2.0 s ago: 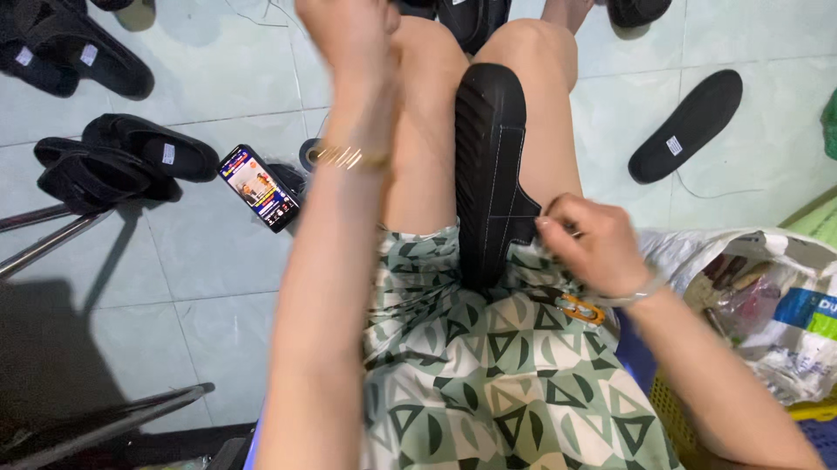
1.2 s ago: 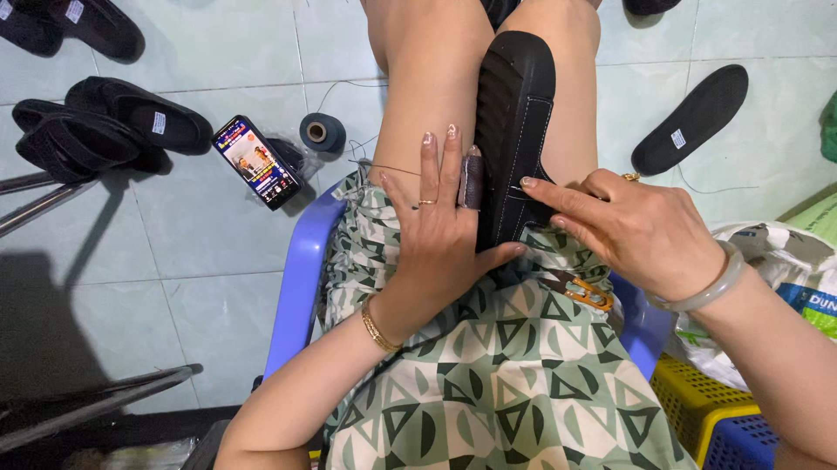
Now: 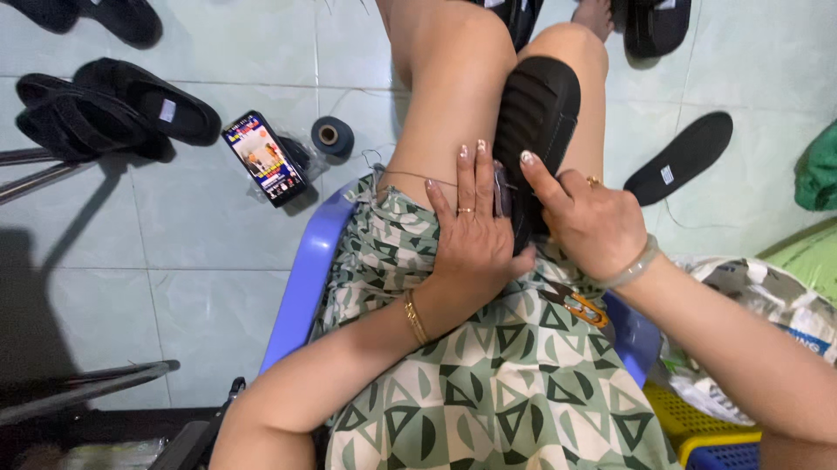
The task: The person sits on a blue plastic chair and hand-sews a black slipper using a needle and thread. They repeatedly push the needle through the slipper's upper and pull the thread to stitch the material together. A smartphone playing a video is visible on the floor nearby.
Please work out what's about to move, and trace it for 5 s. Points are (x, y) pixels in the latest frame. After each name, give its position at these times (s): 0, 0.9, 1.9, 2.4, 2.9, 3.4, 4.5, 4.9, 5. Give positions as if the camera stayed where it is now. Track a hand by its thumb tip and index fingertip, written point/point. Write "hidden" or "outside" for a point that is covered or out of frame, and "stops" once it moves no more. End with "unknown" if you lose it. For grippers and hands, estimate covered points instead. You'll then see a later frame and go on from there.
black slipper with white stitching: (536, 144) (540, 159) (541, 159) (539, 156) (536, 163) (532, 162) (542, 147) (538, 140) (543, 140)
wooden-handled sewing awl: hidden hidden (574, 228) (591, 228) (606, 228) (593, 218) (601, 208) (590, 202) (588, 201)
dark sewing thread: (408, 175) (419, 175) (519, 203) (610, 203) (544, 216) (540, 201) (408, 178) stops
left hand: (531, 254)/(505, 165) (497, 219)/(470, 219) (548, 248)/(500, 185) (523, 251)/(479, 228) (533, 133)/(513, 145) outside (537, 254)/(506, 163) (528, 245)/(511, 158) (539, 249)/(510, 153)
right hand: (555, 197)/(528, 164) (555, 214)/(555, 171) (556, 222)/(549, 213) (571, 232)/(586, 220) (582, 239)/(581, 218) (568, 213)/(585, 231) (625, 215)/(560, 170) (559, 192)/(535, 158) (564, 193)/(540, 159)

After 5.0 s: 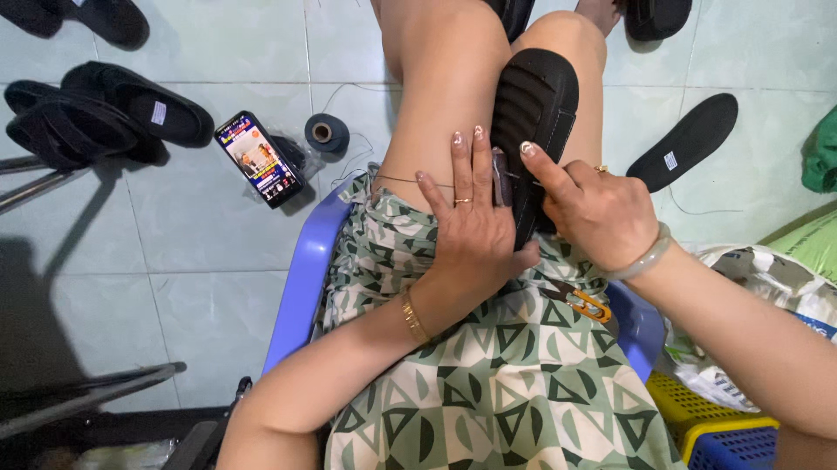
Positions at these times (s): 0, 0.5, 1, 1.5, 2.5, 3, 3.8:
black slipper with white stitching: (534, 138) (535, 154) (535, 160) (530, 160) (533, 164) (524, 166) (533, 156)
wooden-handled sewing awl: (584, 200) (572, 194) (619, 206) (606, 204) (624, 217) (612, 197) (603, 201)
dark sewing thread: (398, 179) (511, 191) (559, 196) (537, 198) (545, 196) (540, 192) (409, 155)
left hand: (533, 249)/(500, 154) (505, 233)/(520, 211) (533, 228)/(488, 206) (498, 255)/(479, 209) (525, 103)/(512, 83) unknown
right hand: (557, 191)/(531, 158) (548, 207)/(558, 154) (621, 221)/(590, 165) (573, 213)/(573, 201) (589, 222)/(580, 197) (580, 193)/(596, 199) (581, 212)/(555, 182)

